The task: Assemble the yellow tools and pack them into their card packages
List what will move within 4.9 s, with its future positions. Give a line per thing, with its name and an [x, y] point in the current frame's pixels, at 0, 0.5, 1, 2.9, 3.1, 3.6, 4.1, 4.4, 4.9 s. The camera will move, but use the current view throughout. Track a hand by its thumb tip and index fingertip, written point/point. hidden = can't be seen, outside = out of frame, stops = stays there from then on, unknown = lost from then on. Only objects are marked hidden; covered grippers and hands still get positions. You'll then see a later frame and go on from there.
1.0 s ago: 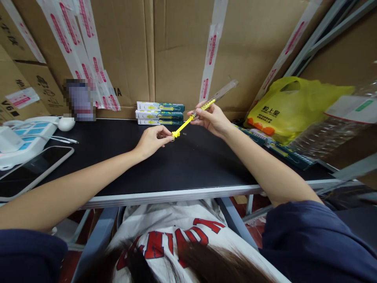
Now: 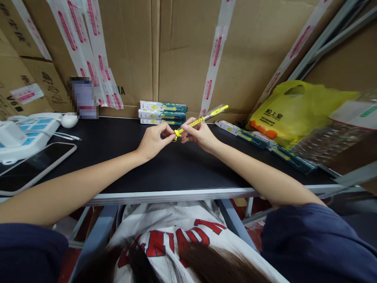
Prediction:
long yellow tool: [201, 120] [201, 125] [197, 125] [172, 122] [170, 122] stops
left hand: [176, 136]/[173, 137] [175, 140]/[172, 142] [178, 143]/[174, 143] [157, 117]/[153, 125] [154, 117]/[151, 125] [151, 117]/[150, 124] [153, 118]/[151, 126] [153, 117]/[151, 126] [154, 118]/[155, 125]
right hand: [182, 126]/[185, 128] [179, 129]/[186, 134] [179, 129]/[184, 136] [186, 132]/[189, 130] [183, 135]/[186, 135] [188, 125]/[194, 122] [187, 127]/[193, 123] [185, 127]/[191, 122] [188, 122]/[191, 121]

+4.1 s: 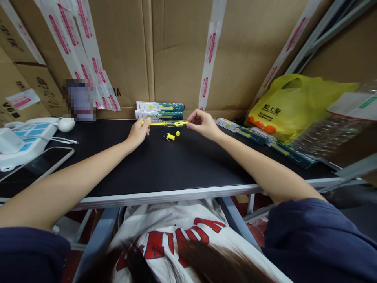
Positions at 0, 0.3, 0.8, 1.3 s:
right hand: [184, 126]/[190, 122] [182, 126]/[188, 121] [184, 121]/[188, 120] [174, 137]/[169, 131]

